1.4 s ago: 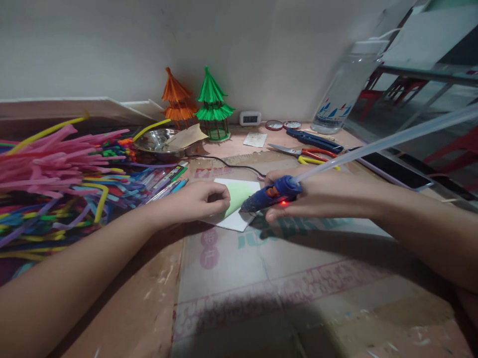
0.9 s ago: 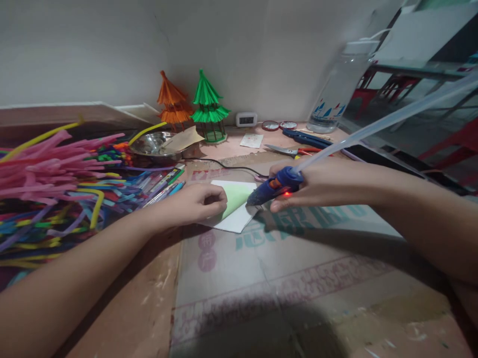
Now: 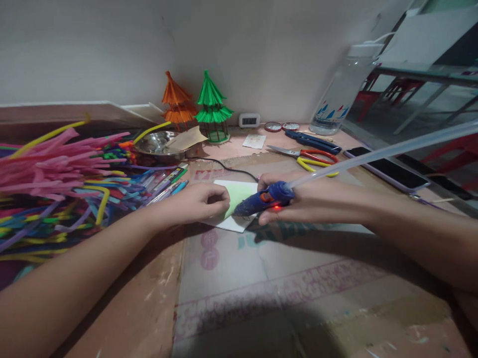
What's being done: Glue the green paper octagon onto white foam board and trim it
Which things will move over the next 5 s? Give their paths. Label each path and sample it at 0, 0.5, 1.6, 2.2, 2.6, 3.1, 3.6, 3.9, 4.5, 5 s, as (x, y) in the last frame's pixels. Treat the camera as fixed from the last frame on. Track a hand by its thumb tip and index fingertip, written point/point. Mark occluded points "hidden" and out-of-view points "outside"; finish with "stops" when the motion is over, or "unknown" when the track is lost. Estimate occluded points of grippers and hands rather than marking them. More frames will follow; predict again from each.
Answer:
blue hot glue gun: (267, 199) (274, 191) (269, 197) (281, 186) (287, 178) (282, 181) (284, 178) (303, 127) (283, 128) (272, 129)
left hand: (226, 207)/(222, 211) (227, 207)/(222, 212) (227, 207)/(222, 211) (227, 208)/(222, 212) (229, 207)/(222, 212) (228, 206)/(222, 212) (230, 207)/(222, 213) (228, 207)/(222, 212) (228, 208)/(223, 212) (236, 213)/(242, 204)
right hand: (256, 223)/(264, 205) (265, 213)/(268, 206) (259, 223)/(257, 210) (268, 212)/(265, 206) (276, 201)/(273, 195) (271, 202)/(271, 194) (274, 198)/(271, 192) (288, 149)/(295, 159) unknown

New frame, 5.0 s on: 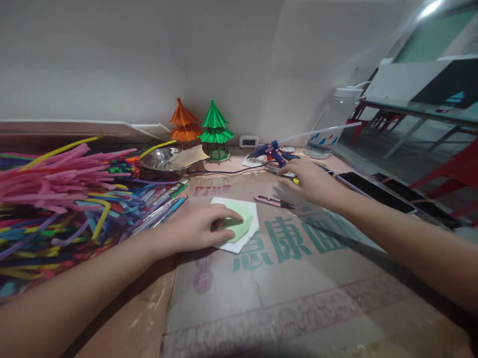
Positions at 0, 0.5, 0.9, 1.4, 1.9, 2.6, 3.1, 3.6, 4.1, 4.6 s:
green paper octagon: (237, 222) (243, 231) stops
pink thread snips: (273, 202) (267, 199) (242, 225) (243, 235) (245, 239) (251, 248) (239, 236) (246, 251) (253, 233) (268, 194)
left hand: (232, 232)/(238, 223) (228, 216)/(233, 210) (233, 221)/(246, 213) (232, 221)/(244, 212) (233, 222)/(243, 213) (232, 222)/(243, 212) (232, 222)/(244, 212) (233, 222)/(245, 212) (233, 222)/(244, 212) (237, 230)/(243, 217)
right hand: (278, 179)/(278, 177) (266, 200)/(265, 199) (247, 221)/(239, 223) (247, 230)/(242, 233) (250, 233)/(242, 238) (259, 238)/(249, 243) (244, 233)/(235, 236) (253, 239)/(244, 245) (257, 228)/(249, 234) (271, 198)/(266, 197)

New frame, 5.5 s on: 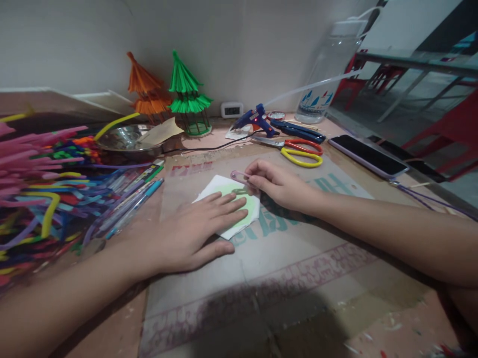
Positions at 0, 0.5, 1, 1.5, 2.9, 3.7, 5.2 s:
green paper octagon: (234, 207) (234, 207) (234, 207) (235, 210) (228, 204) (222, 202) (224, 187)
white foam board piece: (229, 207) (229, 207) (229, 207) (232, 211) (226, 208) (218, 206) (226, 195)
pink thread snips: (242, 177) (241, 176) (242, 177) (243, 174) (264, 163) stops
left hand: (233, 250)/(247, 214) (239, 250)/(253, 238) (243, 269)/(248, 219) (223, 246)/(232, 194) (224, 227)/(222, 203) (193, 179)/(191, 183) (224, 213)/(219, 198)
right hand: (249, 178)/(246, 180) (247, 178)/(245, 179) (248, 177)/(245, 178) (251, 176)/(249, 178) (239, 223)/(234, 209) (240, 237)/(232, 201) (238, 201)/(235, 191)

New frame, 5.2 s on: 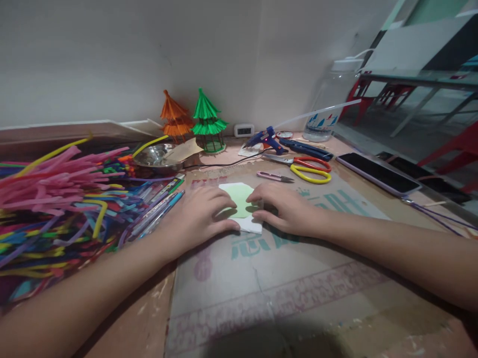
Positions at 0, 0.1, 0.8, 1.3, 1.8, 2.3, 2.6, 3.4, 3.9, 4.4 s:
blue hot glue gun: (265, 138) (265, 138) (265, 138) (265, 138) (265, 138) (265, 138) (263, 137) (284, 192) (266, 204) (263, 208)
left hand: (239, 224)/(234, 210) (244, 228)/(240, 209) (244, 213)/(240, 212) (245, 215)/(239, 214) (244, 215)/(238, 214) (237, 210)/(233, 214) (236, 208)/(234, 213) (235, 209)/(232, 215) (233, 209)/(232, 212) (230, 206)/(235, 209)
right hand: (252, 213)/(248, 204) (252, 214)/(247, 205) (250, 213)/(247, 210) (247, 218)/(249, 211) (250, 205)/(251, 207) (274, 149)/(278, 144) (262, 147)/(267, 144) (279, 208)/(284, 208) (259, 223)/(272, 213) (254, 224)/(265, 216)

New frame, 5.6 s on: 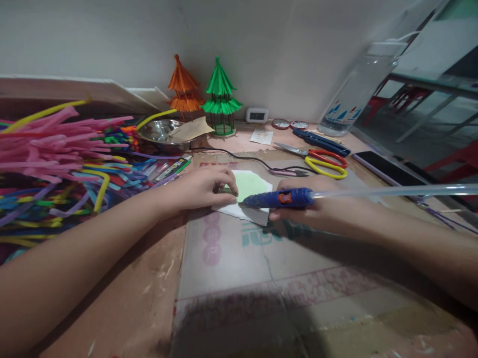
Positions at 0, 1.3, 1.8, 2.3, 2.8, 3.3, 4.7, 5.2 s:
blue hot glue gun: (282, 199) (280, 204) (285, 204) (298, 199) (304, 190) (306, 185) (329, 117) (280, 121)
left hand: (236, 198)/(235, 199) (235, 198)/(240, 201) (235, 199)/(238, 201) (240, 207)/(238, 204) (244, 204)/(240, 205) (258, 205)/(244, 203) (256, 217)/(259, 203) (258, 223)/(252, 215)
right hand: (268, 215)/(275, 211) (268, 217)/(282, 213) (273, 217)/(284, 212) (283, 217)/(281, 206) (288, 207)/(287, 197) (289, 199)/(293, 194) (304, 135)/(303, 139) (273, 130)/(278, 130)

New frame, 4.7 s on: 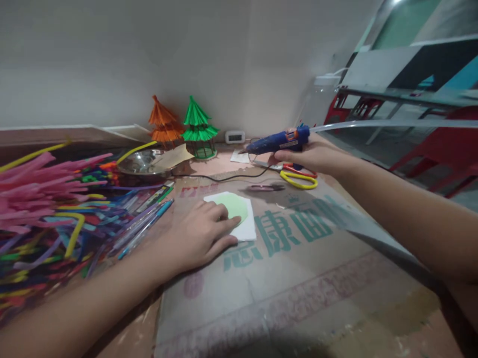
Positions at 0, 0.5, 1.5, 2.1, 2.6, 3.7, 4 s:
blue hot glue gun: (282, 141) (253, 142) stops
left hand: (236, 236)/(240, 222) (238, 242)/(233, 234) (234, 243)/(230, 207) (230, 239)/(224, 199) (223, 216)/(222, 207) (224, 243)/(225, 199) (225, 243)/(225, 200)
right hand: (268, 156)/(270, 158) (249, 149)/(253, 149) (257, 219)/(239, 222) (258, 204)/(251, 205) (257, 204)/(262, 207) (260, 225)/(248, 223) (255, 242)/(251, 237)

